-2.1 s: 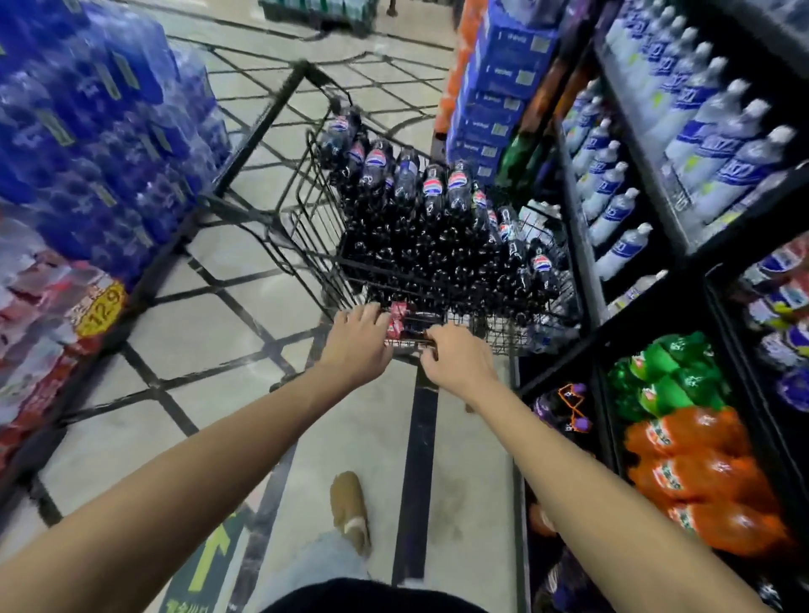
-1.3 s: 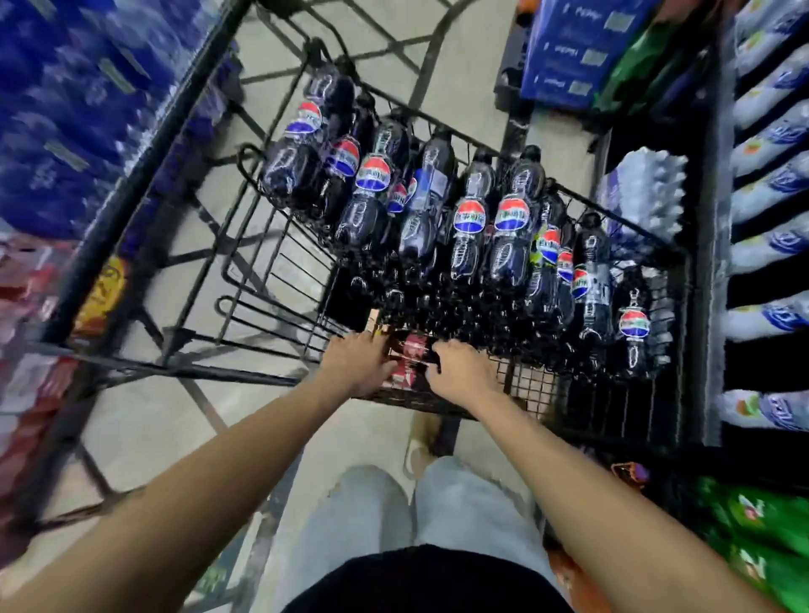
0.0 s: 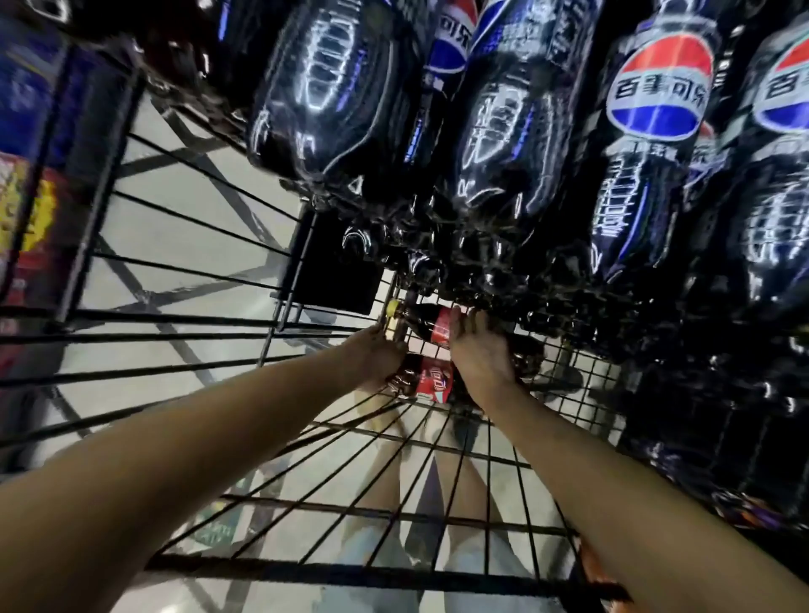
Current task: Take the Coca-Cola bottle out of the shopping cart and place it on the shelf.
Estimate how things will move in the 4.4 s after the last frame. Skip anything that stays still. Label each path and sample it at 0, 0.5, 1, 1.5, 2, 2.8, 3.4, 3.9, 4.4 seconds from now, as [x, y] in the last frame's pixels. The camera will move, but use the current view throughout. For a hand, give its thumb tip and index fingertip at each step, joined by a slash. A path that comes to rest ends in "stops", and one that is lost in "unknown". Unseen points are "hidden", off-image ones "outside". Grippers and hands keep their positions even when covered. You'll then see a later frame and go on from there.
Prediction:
Coca-Cola bottle with yellow cap: [437, 380] [424, 380] [401, 378] [433, 417] hidden hidden hidden hidden hidden
Coca-Cola bottle with yellow cap: hidden hidden [467, 362] [531, 365] outside outside hidden hidden hidden

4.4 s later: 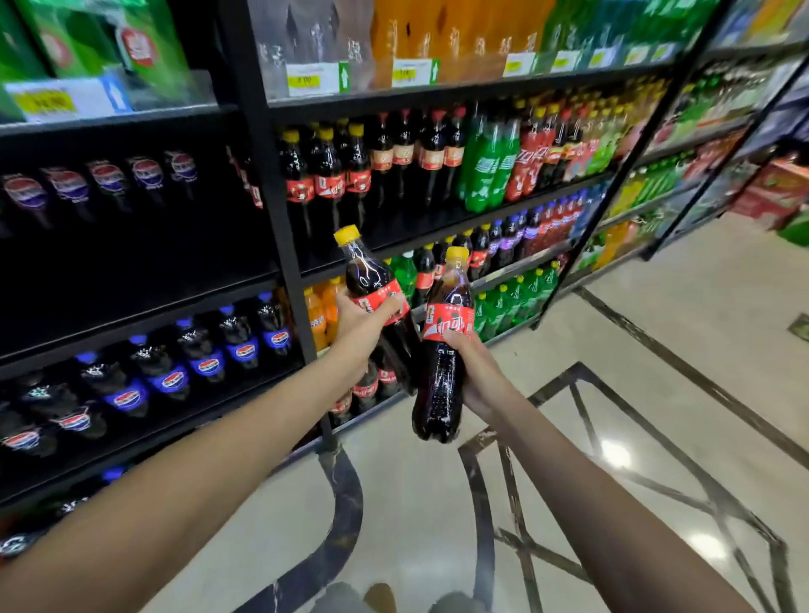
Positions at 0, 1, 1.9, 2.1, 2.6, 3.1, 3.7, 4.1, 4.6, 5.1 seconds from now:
Coca-Cola bottle with yellow cap: [383, 310] [404, 192] [403, 171] [402, 171] [393, 180] [393, 177] stops
Coca-Cola bottle with yellow cap: [445, 345] [432, 184] [425, 166] [423, 168] [417, 174] [416, 172] stops
left hand: [400, 293]/[359, 285] [411, 203]/[381, 187] [409, 184]/[372, 171] [407, 190]/[374, 172] [394, 211]/[372, 197] [394, 205]/[374, 200] [394, 200]/[373, 199] [392, 202]/[372, 200] [394, 204]/[374, 202] [373, 253]/[356, 245]
right hand: [438, 336]/[429, 327] [415, 197]/[417, 193] [417, 190]/[411, 172] [415, 194]/[411, 176] [412, 208]/[415, 202] [415, 201]/[418, 198] [412, 198]/[418, 198] [411, 196]/[418, 198] [411, 202]/[416, 205] [393, 245]/[390, 240]

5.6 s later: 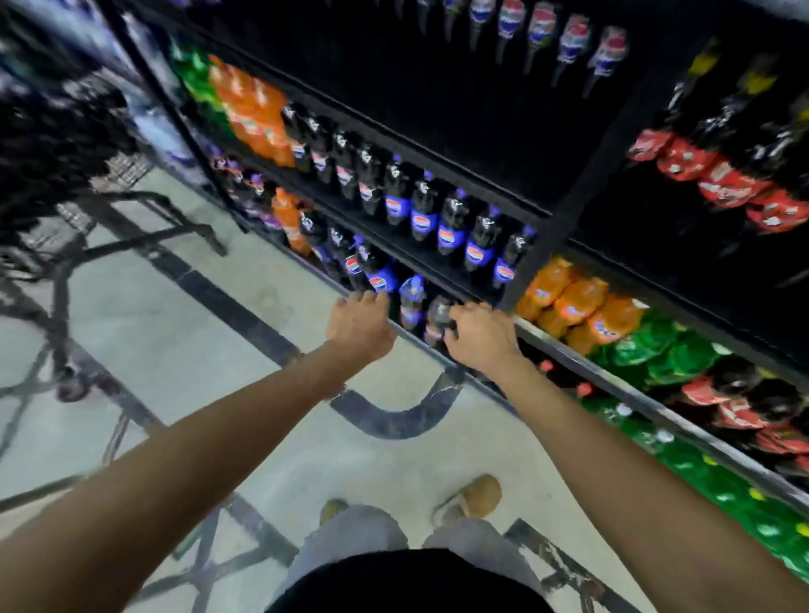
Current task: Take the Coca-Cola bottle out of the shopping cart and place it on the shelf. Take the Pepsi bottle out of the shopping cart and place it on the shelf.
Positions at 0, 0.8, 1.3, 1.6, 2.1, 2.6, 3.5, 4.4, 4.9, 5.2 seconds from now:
Pepsi bottle with black label: hidden outside outside outside outside outside outside outside outside [93, 87]
Pepsi bottle with black label: hidden outside outside outside outside outside outside outside [13, 40] [112, 77]
left hand: [392, 322]/[381, 302] [26, 243]/[5, 232] outside outside outside outside outside outside outside [81, 72]/[108, 83]
right hand: [445, 326]/[454, 315] [81, 222]/[88, 216] outside outside outside outside outside outside outside/[27, 44] [90, 75]/[120, 79]

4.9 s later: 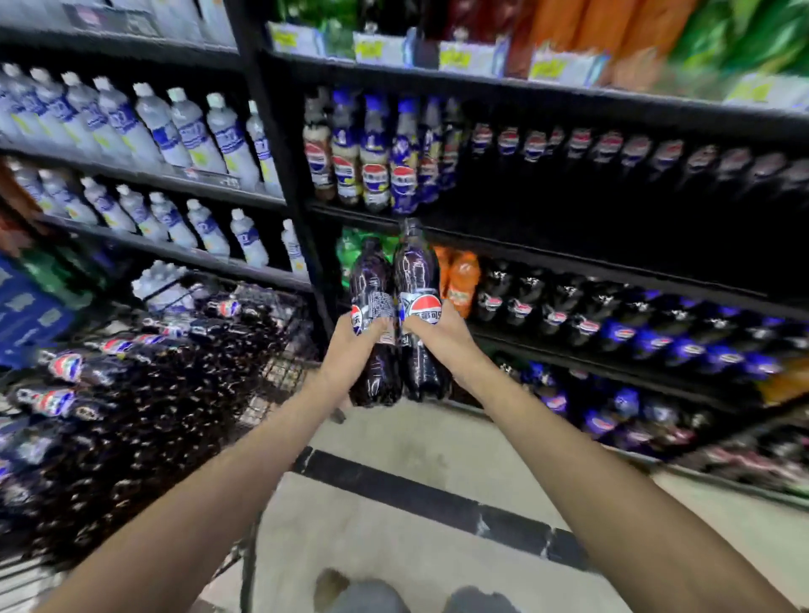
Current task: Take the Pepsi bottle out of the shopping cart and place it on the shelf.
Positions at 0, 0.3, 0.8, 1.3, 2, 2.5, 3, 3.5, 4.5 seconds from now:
Pepsi bottle with black label: [374, 321] [530, 337] [619, 283] [605, 204] [590, 196] [581, 199] [567, 164] [562, 151] [565, 149]
Pepsi bottle with black label: [421, 312] [590, 328] [682, 284] [656, 201] [634, 195] [622, 200] [602, 168] [594, 155] [595, 153]
left hand: [386, 317]/[379, 317] [546, 330]/[522, 326] [639, 287]/[589, 268] [617, 216]/[593, 188] [594, 217]/[573, 186] [580, 233]/[559, 210] [565, 199]/[542, 180] [561, 185]/[538, 170] [553, 181]/[538, 176]
right hand: [404, 322]/[419, 309] [564, 332]/[573, 324] [652, 289]/[658, 284] [630, 212]/[644, 200] [610, 209]/[631, 192] [598, 230]/[619, 219] [580, 200]/[599, 193] [573, 185]/[592, 180] [578, 185]/[596, 182]

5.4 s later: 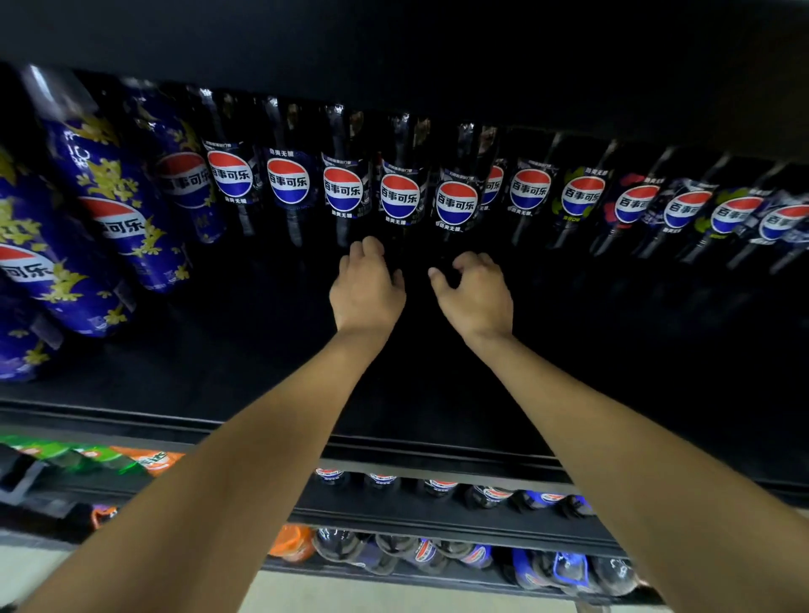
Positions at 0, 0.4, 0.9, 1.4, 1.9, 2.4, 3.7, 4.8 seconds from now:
left hand: [399, 268]/[380, 252] [371, 355]/[353, 324] outside unknown
right hand: [433, 266]/[454, 264] [418, 355]/[431, 331] outside unknown

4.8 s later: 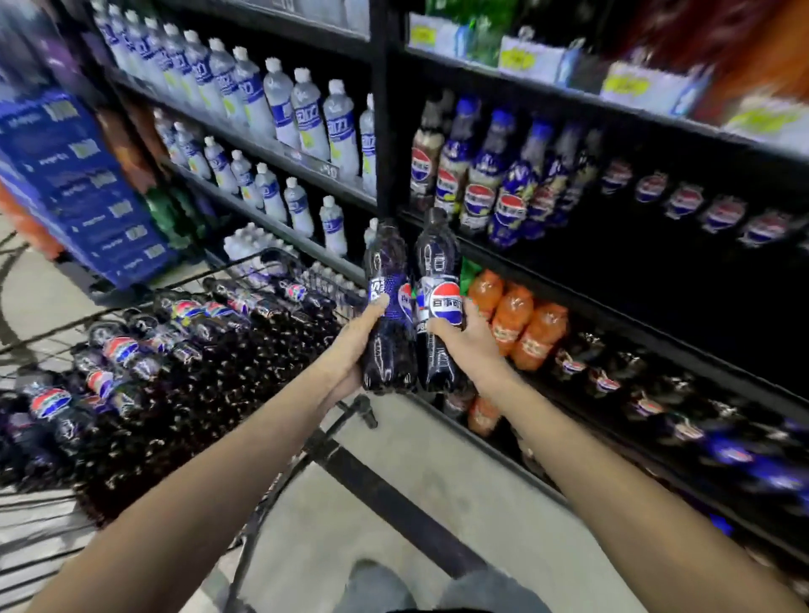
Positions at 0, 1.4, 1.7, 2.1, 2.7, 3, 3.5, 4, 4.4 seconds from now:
Pepsi bottle with dark blue label: [389, 307] outside [808, 328] [795, 323] [788, 320] [778, 321] [781, 292] [799, 254] [798, 243]
Pepsi bottle with black label: [440, 302] outside outside outside outside outside outside outside outside
left hand: [392, 302]/[414, 315] outside outside outside [797, 340]/[787, 291] [785, 358]/[758, 318] [783, 328]/[758, 292] [783, 296]/[760, 263] [785, 284]/[755, 264]
right hand: [429, 324]/[439, 304] outside outside outside outside outside outside [808, 301]/outside [806, 289]/outside

